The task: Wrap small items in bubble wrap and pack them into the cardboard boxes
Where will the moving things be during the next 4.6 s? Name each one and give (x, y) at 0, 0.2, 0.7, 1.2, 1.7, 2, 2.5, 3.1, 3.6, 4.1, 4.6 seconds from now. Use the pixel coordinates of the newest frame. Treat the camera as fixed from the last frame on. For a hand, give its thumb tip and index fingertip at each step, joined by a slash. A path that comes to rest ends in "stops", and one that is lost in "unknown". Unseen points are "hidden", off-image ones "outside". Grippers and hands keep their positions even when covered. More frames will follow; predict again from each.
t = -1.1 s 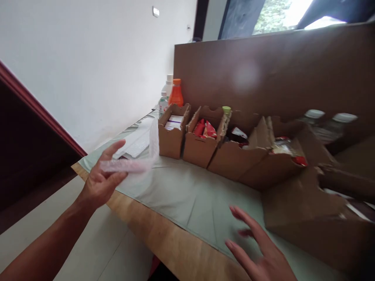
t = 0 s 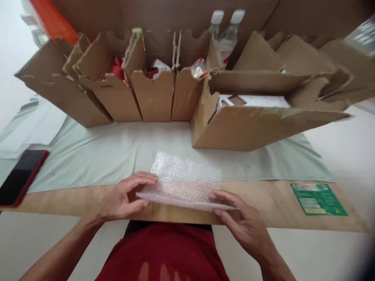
bubble wrap sheet: (185, 183) (184, 181) (184, 175) (186, 177) (181, 185) (180, 191) (181, 190) (182, 180) (182, 176) (183, 180) (182, 179)
left hand: (148, 197)/(157, 186) (153, 182)/(155, 185) (154, 171)/(153, 154) (161, 172)/(167, 170) (153, 163)/(155, 161) (171, 154)/(181, 142) (170, 214)/(185, 206) (168, 200)/(172, 183) (172, 200)/(182, 195) (172, 182)/(175, 176) (170, 182)/(166, 161)
right hand: (215, 204)/(210, 193) (219, 194)/(214, 193) (219, 178)/(225, 169) (215, 180)/(208, 175) (207, 187)/(204, 176) (192, 211)/(184, 193) (208, 203)/(192, 200) (191, 191)/(188, 173) (199, 209)/(183, 198) (192, 187)/(192, 174) (188, 180)/(196, 156)

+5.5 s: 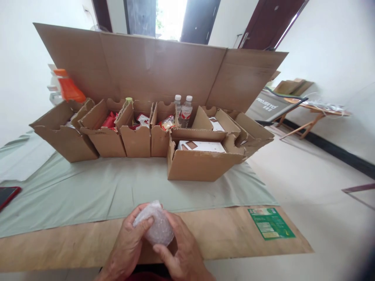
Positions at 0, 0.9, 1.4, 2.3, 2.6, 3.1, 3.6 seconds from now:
bubble wrap sheet: (156, 224) (180, 146) (181, 154) (180, 147) (180, 147) (145, 153) (172, 189)
open cardboard box holding a white carton: (202, 157) (202, 157) (202, 157) (202, 157) (206, 156) (181, 152) (196, 176)
left hand: (155, 214)/(155, 207) (177, 162)/(181, 161) (177, 161)/(181, 160) (170, 168)/(163, 146) (187, 173)/(174, 146) (151, 185)/(134, 156) (179, 219)/(163, 183)
right hand: (159, 243)/(162, 210) (187, 137)/(184, 144) (178, 151)/(178, 154) (254, 156)/(251, 151) (224, 168)/(226, 165) (207, 173)/(206, 164) (222, 179)/(222, 167)

